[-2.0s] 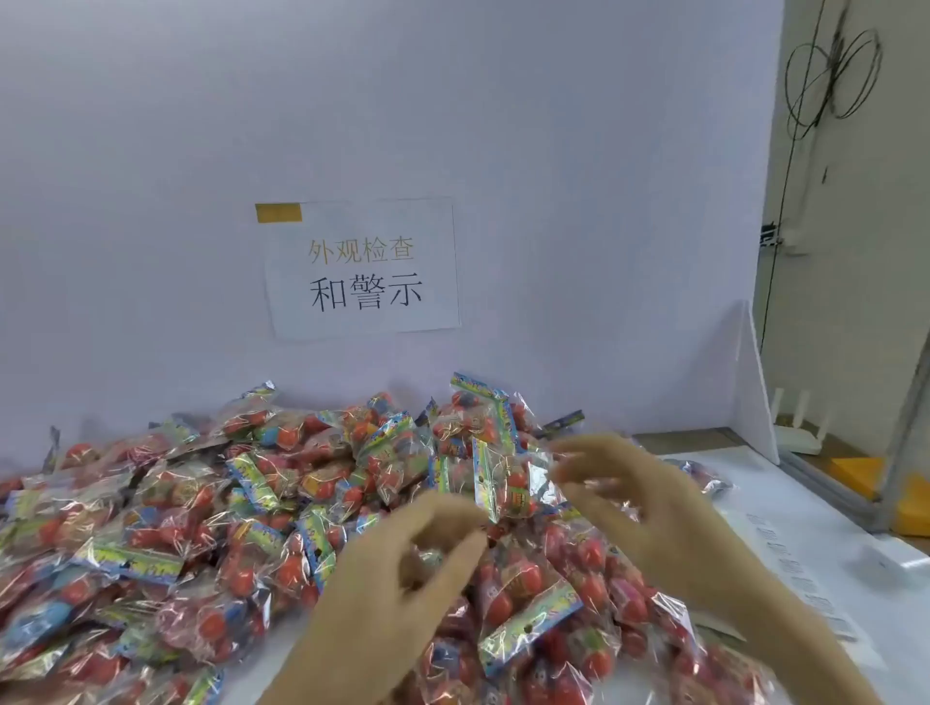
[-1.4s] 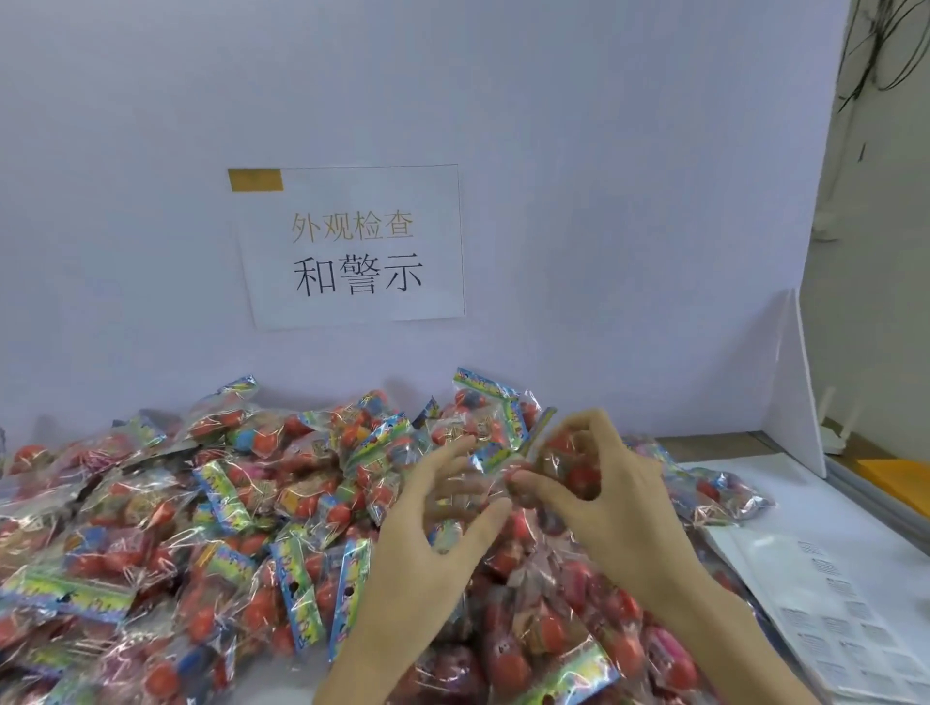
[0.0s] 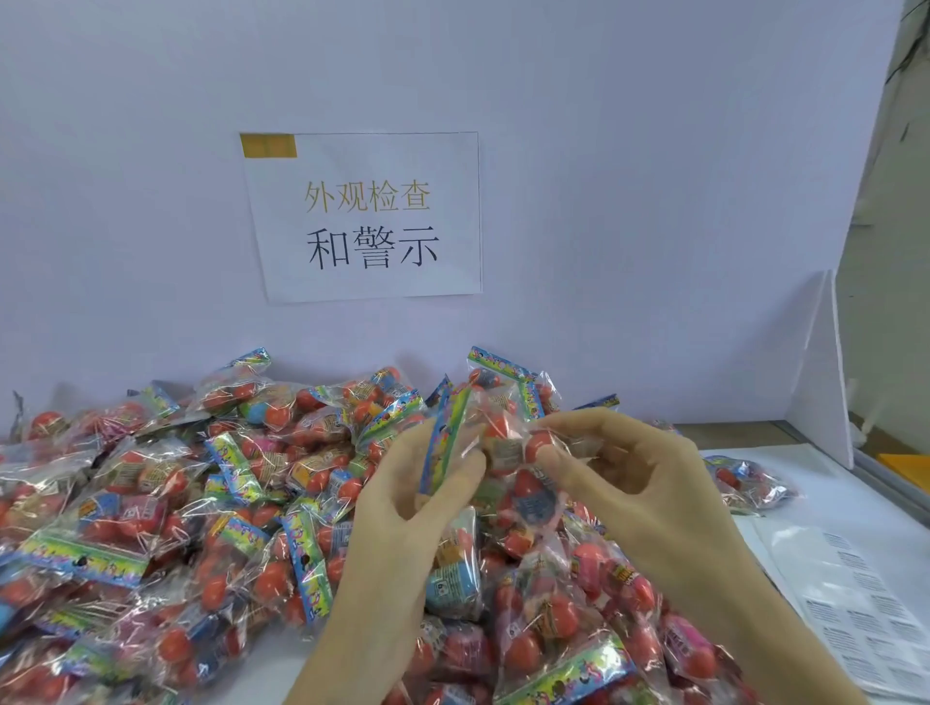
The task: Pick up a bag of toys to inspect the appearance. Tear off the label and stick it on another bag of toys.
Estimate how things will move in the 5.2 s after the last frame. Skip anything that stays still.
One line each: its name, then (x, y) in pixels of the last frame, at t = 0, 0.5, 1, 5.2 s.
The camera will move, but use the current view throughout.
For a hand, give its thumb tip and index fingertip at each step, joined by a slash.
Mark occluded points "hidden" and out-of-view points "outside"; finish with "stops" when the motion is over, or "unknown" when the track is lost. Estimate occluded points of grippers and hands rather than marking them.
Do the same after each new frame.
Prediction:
clear bag of red toy eggs with green and blue wrappers: (497, 458) (503, 483) (508, 432) hidden
left hand: (492, 457)/(481, 424) (469, 434)/(501, 447) (499, 452)/(485, 425) unknown
right hand: (545, 459)/(534, 435) (583, 426)/(539, 430) (583, 427)/(550, 430) (802, 508)/(850, 498)

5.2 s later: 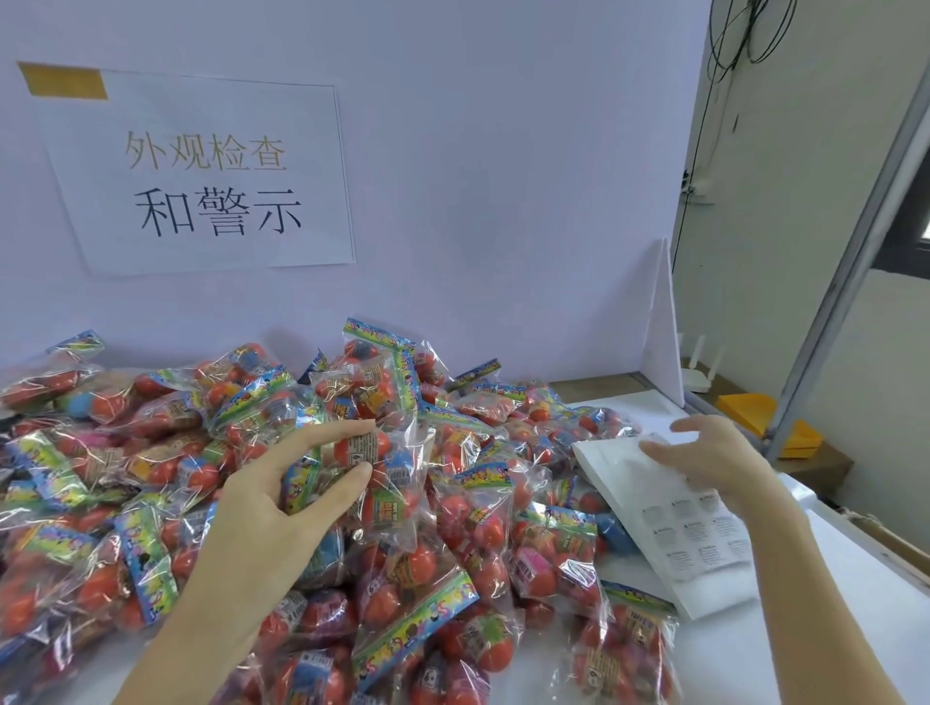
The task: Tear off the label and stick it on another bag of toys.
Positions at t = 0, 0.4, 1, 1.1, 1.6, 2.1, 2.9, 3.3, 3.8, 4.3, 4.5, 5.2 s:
clear bag of red toy eggs with green and blue wrappers: hidden hidden (359, 457) (354, 452) hidden hidden hidden (258, 425) (332, 437) (325, 437) stops
white warning label sheets: (676, 516) (669, 525) (662, 424) (638, 412) (383, 490) (367, 487) (388, 504) (389, 532) (391, 538) (387, 539) stops
right hand: (637, 442)/(674, 429) (619, 483)/(680, 489) (653, 365)/(665, 360) (630, 350)/(637, 343) (397, 399)/(400, 394) (403, 438)/(407, 373) (373, 467)/(392, 443) (373, 473)/(400, 458) (366, 489)/(382, 465) (392, 460)/(388, 448) stops

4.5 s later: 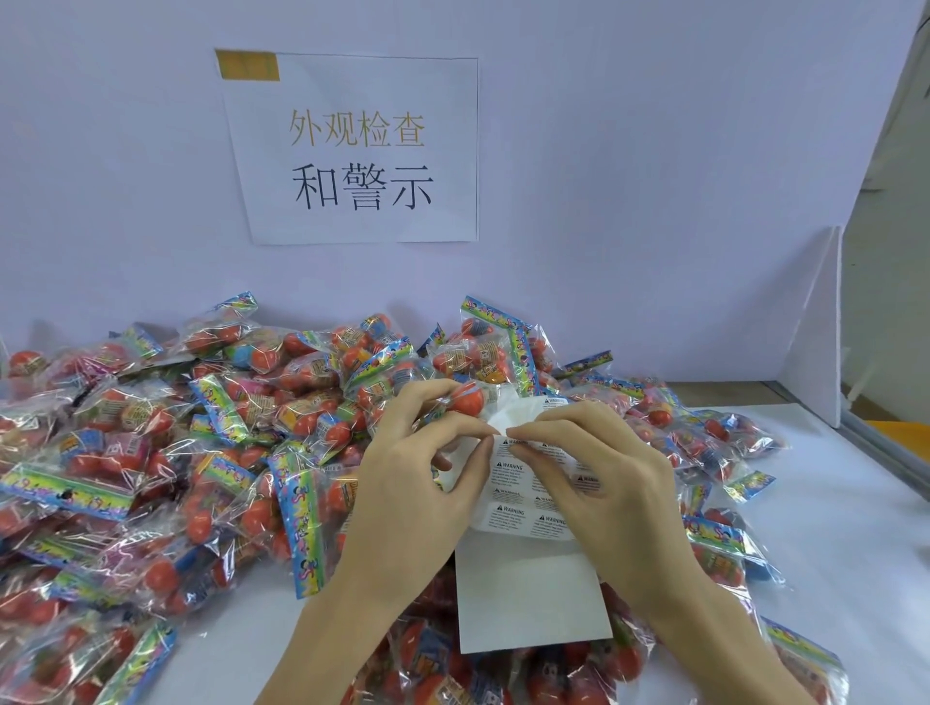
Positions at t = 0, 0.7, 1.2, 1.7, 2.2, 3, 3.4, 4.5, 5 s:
clear bag of red toy eggs with green and blue wrappers: (459, 410) (456, 408) (452, 405) (379, 370) (437, 415) (477, 406) (478, 397) (485, 412) (492, 415)
small white warning sticker: hidden hidden (525, 428) (561, 385) (555, 425) (517, 461) (530, 436) (522, 469) (527, 470)
left hand: (484, 441)/(492, 433) (482, 438)/(487, 428) (479, 439)/(482, 431) (396, 377)/(339, 308) (467, 416)/(449, 385) (487, 429)/(478, 389) (463, 409)/(474, 398) (483, 425)/(491, 390) (519, 462)/(491, 394)
right hand: (527, 443)/(523, 428) (527, 446)/(517, 429) (540, 436)/(528, 424) (582, 399)/(578, 391) (557, 425)/(520, 441) (523, 453)/(524, 470) (541, 436)/(530, 446) (534, 467)/(543, 414) (535, 466)/(540, 413)

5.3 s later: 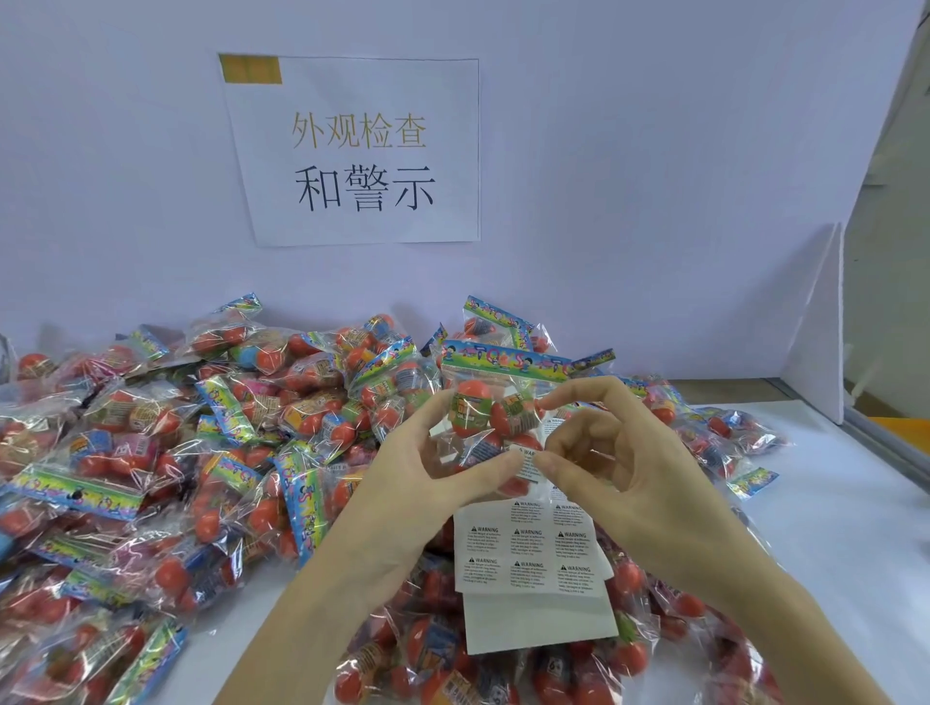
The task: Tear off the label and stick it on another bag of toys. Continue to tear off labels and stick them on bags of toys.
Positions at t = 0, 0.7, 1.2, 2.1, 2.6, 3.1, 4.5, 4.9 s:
clear bag of red toy eggs with green and blue wrappers: (497, 414) (468, 402) (493, 402) (501, 395) (542, 406) outside hidden hidden
white warning label sheets: (532, 535) (532, 535) (532, 535) (532, 535) (532, 535) (532, 535) (548, 534) (547, 549)
small white warning sticker: (529, 465) (506, 449) (526, 449) (525, 438) (541, 445) hidden hidden hidden
left hand: (526, 460)/(480, 393) (496, 427)/(496, 404) (528, 438)/(516, 395) (510, 422)/(515, 397) (525, 428)/(500, 388) (481, 420)/(485, 417) (514, 435)/(490, 383) (488, 467)/(512, 438)
right hand: (542, 462)/(542, 408) (521, 449)/(528, 469) (530, 436)/(519, 448) (538, 433)/(523, 407) (548, 419)/(537, 436) (810, 364)/(782, 368) (556, 443)/(548, 393) (568, 465)/(544, 417)

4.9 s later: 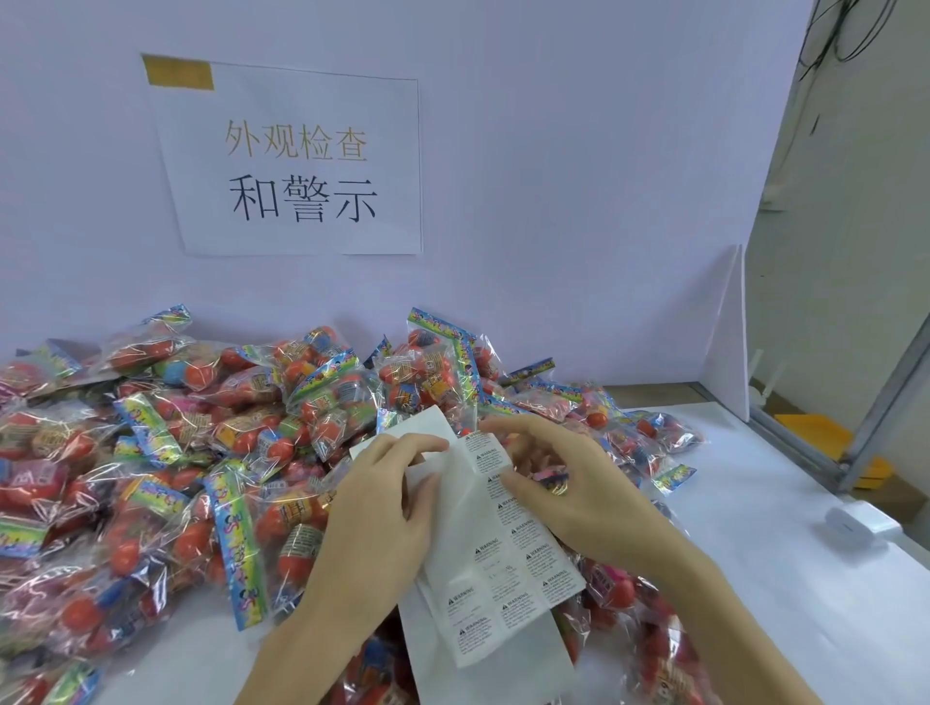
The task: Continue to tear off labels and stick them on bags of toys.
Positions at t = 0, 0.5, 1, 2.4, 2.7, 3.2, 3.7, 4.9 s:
white warning label sheets: (480, 552) (462, 564) (460, 581) stops
clear bag of red toy eggs with pink and orange wrappers: (549, 512) (549, 512) (568, 423) (492, 456) (489, 463) (491, 407) (499, 412) (496, 482)
left hand: (428, 477)/(451, 447) (417, 481)/(445, 441) (416, 483)/(443, 448) (427, 423)/(465, 421) (415, 418)/(461, 415) (482, 444)/(474, 431) (473, 475)/(466, 469) (460, 427)/(458, 410)
right hand: (505, 471)/(481, 426) (516, 440)/(504, 420) (581, 393)/(582, 394) (542, 401)/(516, 402) (546, 395)/(516, 408) (526, 412)/(525, 439) (540, 406)/(526, 418) (501, 415)/(477, 478)

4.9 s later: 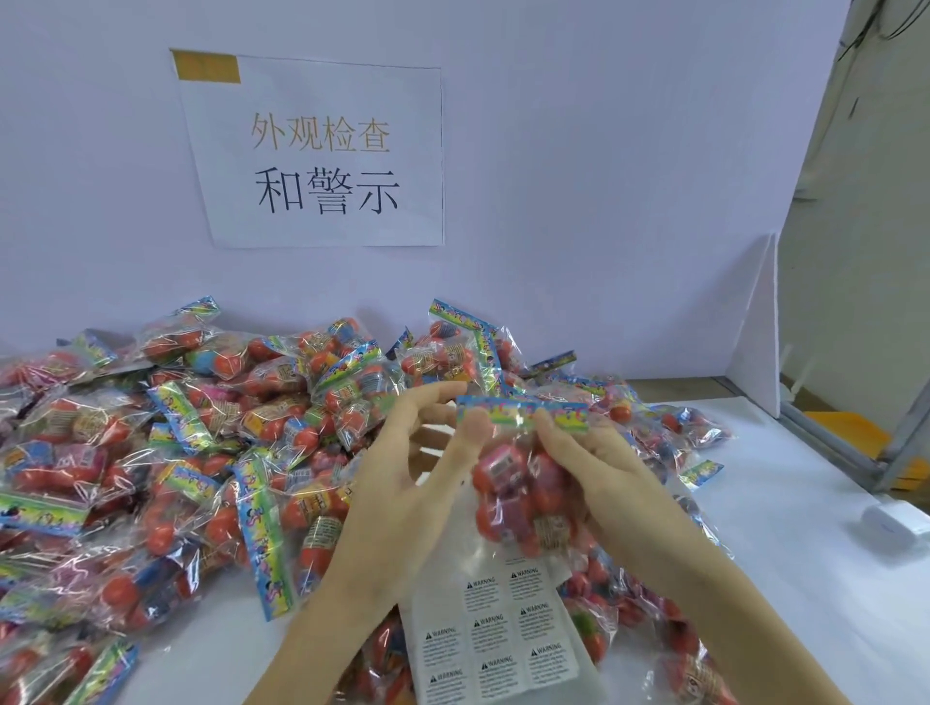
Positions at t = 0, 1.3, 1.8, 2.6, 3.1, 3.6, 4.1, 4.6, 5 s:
clear bag of red toy eggs with pink and orange wrappers: (523, 472) (445, 432) (484, 488) (482, 443) (488, 464) (530, 414) (523, 413) (488, 411) (459, 415)
left hand: (487, 416)/(484, 400) (392, 384)/(405, 411) (469, 402)/(473, 410) (432, 412)/(425, 382) (456, 408)/(466, 418) (542, 512)/(536, 484) (502, 444)/(487, 395) (550, 487)/(495, 397) (463, 427)/(443, 405)
right hand: (528, 405)/(501, 468) (510, 431)/(483, 436) (527, 443)/(509, 435) (509, 429)/(498, 452) (529, 416)/(548, 493) (534, 415)/(509, 418) (543, 412)/(528, 385) (532, 406)/(507, 403) (509, 432)/(502, 407)

